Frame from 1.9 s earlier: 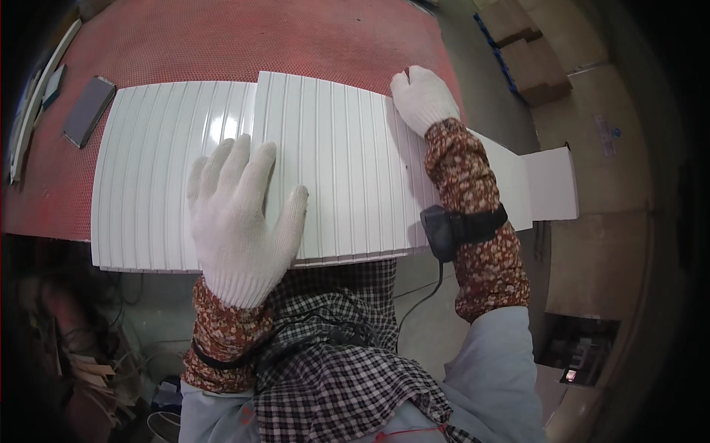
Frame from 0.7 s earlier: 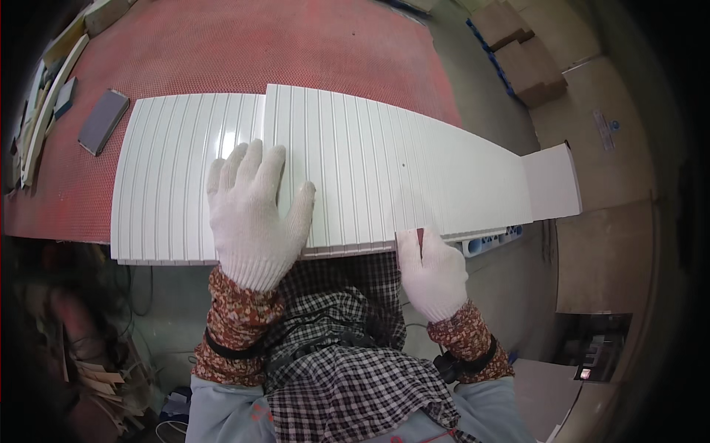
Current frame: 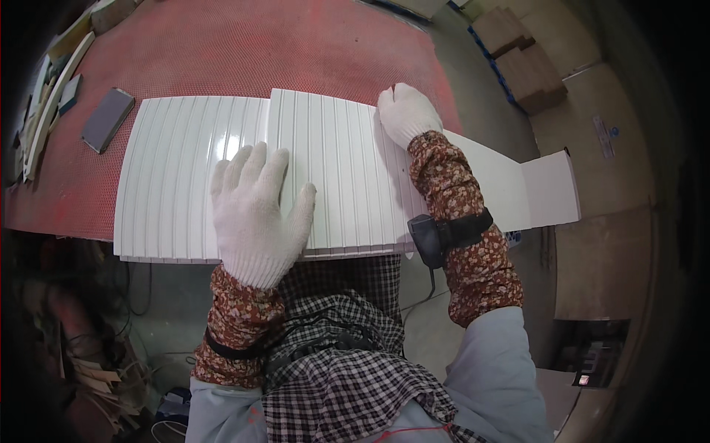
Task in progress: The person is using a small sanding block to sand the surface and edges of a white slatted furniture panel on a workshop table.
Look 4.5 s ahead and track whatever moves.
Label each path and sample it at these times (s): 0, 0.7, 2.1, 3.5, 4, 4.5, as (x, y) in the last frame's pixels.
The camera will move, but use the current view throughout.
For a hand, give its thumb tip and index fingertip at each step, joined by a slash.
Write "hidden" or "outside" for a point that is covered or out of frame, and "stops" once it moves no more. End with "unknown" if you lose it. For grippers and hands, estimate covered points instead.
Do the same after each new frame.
small red-brown sanding block: (393, 90) (404, 275) (398, 153) (397, 174) (391, 143) (397, 122)
right hand: (387, 91)/(396, 99) (393, 270)/(402, 279) (390, 152)/(400, 164) (389, 178)/(399, 185) (385, 145)/(393, 156) (391, 126)/(400, 136)

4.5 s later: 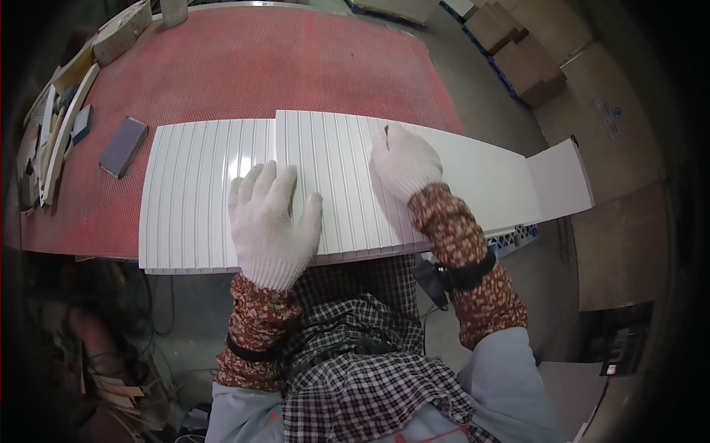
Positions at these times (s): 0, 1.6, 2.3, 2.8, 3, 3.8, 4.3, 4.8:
small red-brown sanding block: (387, 132) (465, 206) (435, 227) (404, 110) (402, 109) (435, 243) (407, 160) (390, 117)
white slatted furniture panel: (402, 186) (445, 186) (436, 187) stops
left hand: (312, 198)/(287, 170) (354, 232)/(342, 201) (359, 223)/(342, 181) (363, 231)/(346, 183) (360, 226)/(344, 181) (359, 225)/(343, 179) unknown
right hand: (381, 136)/(392, 145) (462, 202)/(459, 210) (428, 226)/(433, 233) (401, 109)/(408, 117) (399, 110)/(406, 118) (423, 241)/(431, 249) (402, 160)/(410, 169) (391, 128)/(400, 129)

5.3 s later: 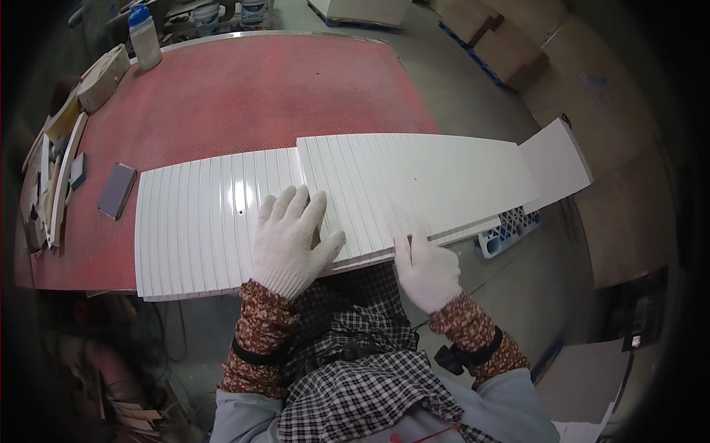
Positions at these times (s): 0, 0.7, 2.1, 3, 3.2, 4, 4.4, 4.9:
small red-brown sanding block: (409, 241) (397, 220) (404, 252) (346, 113) (345, 132) (407, 267) (391, 251) (341, 116)
right hand: (402, 241)/(414, 246) (384, 220)/(396, 222) (387, 249)/(398, 259) (344, 114)/(354, 118) (344, 134)/(357, 140) (390, 266)/(401, 275) (376, 249)/(387, 252) (335, 117)/(349, 124)

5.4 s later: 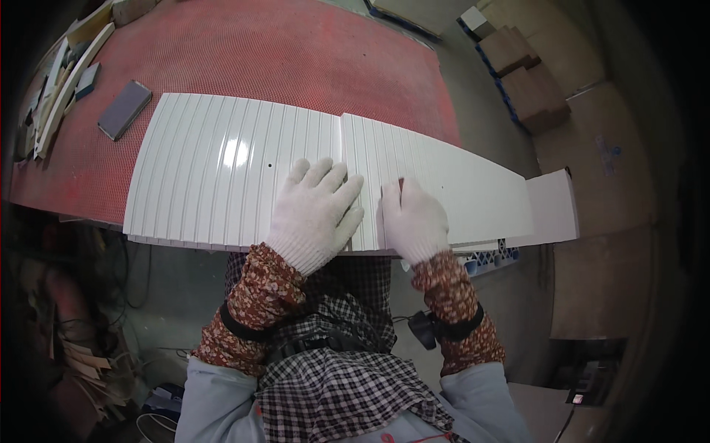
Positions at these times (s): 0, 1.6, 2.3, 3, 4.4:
small red-brown sanding block: (401, 186) hidden (393, 262) (375, 112) (488, 246)
left hand: (356, 207)/(354, 180) (354, 209)/(350, 187) (352, 205)/(348, 191) (356, 207)/(352, 197) (357, 224)/(342, 198)
right hand: (392, 184)/(401, 196) (368, 142)/(372, 141) (379, 256)/(389, 267) (370, 113)/(380, 124) (498, 241)/(488, 242)

